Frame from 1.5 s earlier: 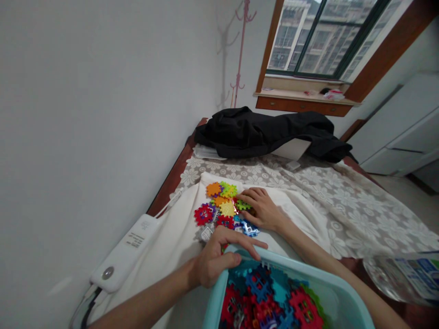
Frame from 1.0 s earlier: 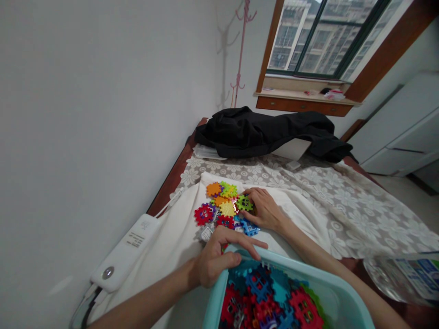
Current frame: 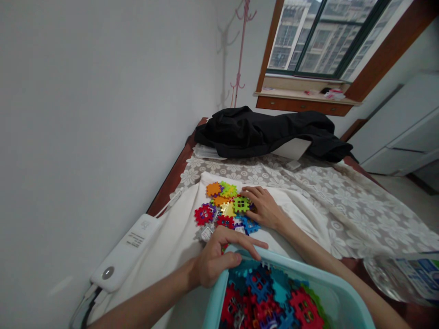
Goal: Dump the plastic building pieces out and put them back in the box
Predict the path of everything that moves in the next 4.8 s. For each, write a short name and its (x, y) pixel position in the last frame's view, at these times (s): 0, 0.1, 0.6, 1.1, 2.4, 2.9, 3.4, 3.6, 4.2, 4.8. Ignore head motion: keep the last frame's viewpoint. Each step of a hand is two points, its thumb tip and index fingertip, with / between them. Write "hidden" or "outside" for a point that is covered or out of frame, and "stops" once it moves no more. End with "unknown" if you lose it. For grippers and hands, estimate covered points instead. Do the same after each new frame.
light blue plastic box: (288, 294) (288, 294) (288, 295) (288, 295) (289, 295) (273, 292) (247, 298) (287, 292) stops
handful of purple, green and yellow pieces: hidden hidden (252, 201) (254, 200) (259, 197) (314, 274) (304, 305) stops
left hand: (246, 265)/(262, 261) (246, 266)/(263, 261) (245, 267)/(262, 262) (244, 266)/(262, 262) (246, 268)/(262, 262) (246, 266)/(262, 261) (247, 266)/(261, 262) (250, 269)/(264, 266) (251, 272)/(269, 268) (251, 271)/(268, 267)
right hand: (247, 211)/(240, 195) (247, 210)/(242, 195) (247, 208)/(247, 196) (248, 201)/(247, 193) (250, 200)/(254, 192) (313, 305)/(280, 261) (310, 319)/(266, 278) (248, 217)/(239, 197) (229, 236)/(219, 216) (229, 228)/(223, 209)

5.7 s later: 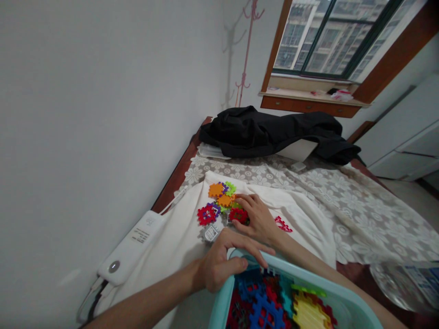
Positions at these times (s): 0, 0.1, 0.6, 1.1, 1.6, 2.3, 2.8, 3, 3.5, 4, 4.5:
light blue plastic box: (292, 297) (291, 297) (291, 298) (292, 297) (290, 296) (238, 294) (292, 296) stops
handful of red, green and yellow pieces: (239, 215) (239, 215) (240, 216) (256, 203) (295, 200) (267, 302) stops
red triangular piece: (283, 225) (283, 225) (283, 225) (283, 225) (283, 225) (283, 225) (276, 223) (272, 219) (258, 225) (251, 229) hidden
blue square piece: (260, 218) (260, 218) (260, 218) (260, 218) (260, 218) (260, 218) (260, 218) (260, 218) (259, 225) (250, 231) hidden
right hand: (234, 221)/(232, 203) (235, 221)/(233, 203) (236, 223)/(233, 206) (249, 208)/(250, 192) (304, 195)/(278, 179) unknown

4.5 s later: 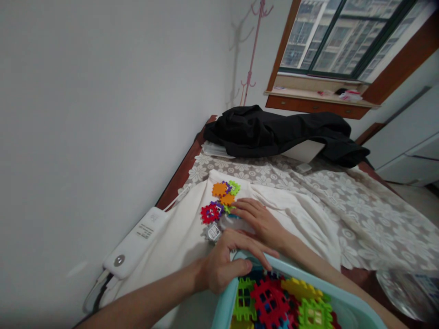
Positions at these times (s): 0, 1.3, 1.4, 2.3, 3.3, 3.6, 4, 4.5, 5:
gray lattice pieces: (214, 233) hidden hidden hidden hidden hidden hidden (276, 228) (244, 202)
left hand: (259, 274)/(277, 273) (258, 279)/(279, 282) (258, 280)/(278, 280) (256, 279)/(278, 278) (256, 283)/(276, 283) (257, 283)/(274, 286) (256, 284)/(273, 288) (252, 274)/(268, 274) (252, 270)/(266, 267)

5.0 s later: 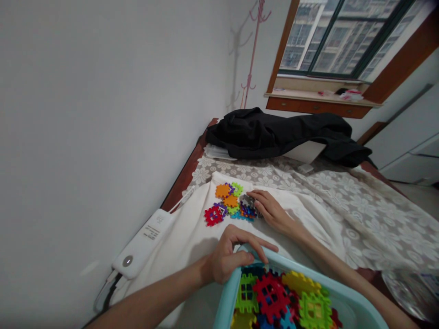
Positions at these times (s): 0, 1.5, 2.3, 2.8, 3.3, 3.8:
left hand: (257, 268)/(271, 266) (252, 268)/(269, 267) (250, 264)/(267, 261) (253, 262)/(268, 259) stops
right hand: (256, 203)/(247, 194) (243, 223)/(237, 214) (224, 208)/(221, 188) (224, 213)/(224, 192) stops

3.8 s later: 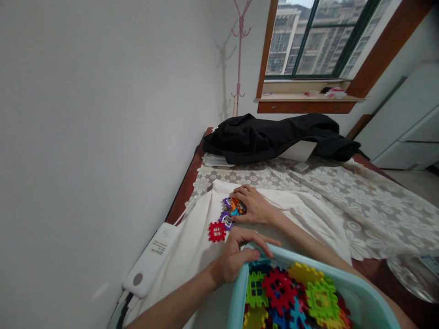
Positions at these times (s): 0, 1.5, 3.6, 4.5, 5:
light blue plastic box: (309, 292) (308, 291) (305, 296) (300, 292) (300, 292)
handful of orange, green and purple pieces: (235, 207) (256, 206) (276, 280) stops
red square window piece: (217, 232) (217, 232) (217, 232) (216, 234) (228, 221)
right hand: (231, 221)/(228, 198) (240, 193)/(243, 194) outside/(282, 326) (226, 234)/(214, 228) (230, 221)/(219, 213)

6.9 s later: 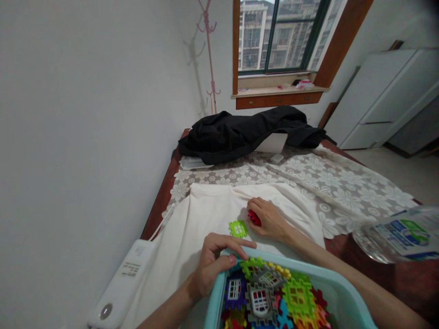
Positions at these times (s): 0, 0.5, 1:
red square window piece: (254, 218) (275, 198) (263, 223)
right hand: (252, 221)/(247, 215) (267, 197)/(268, 200) (259, 225)/(257, 223)

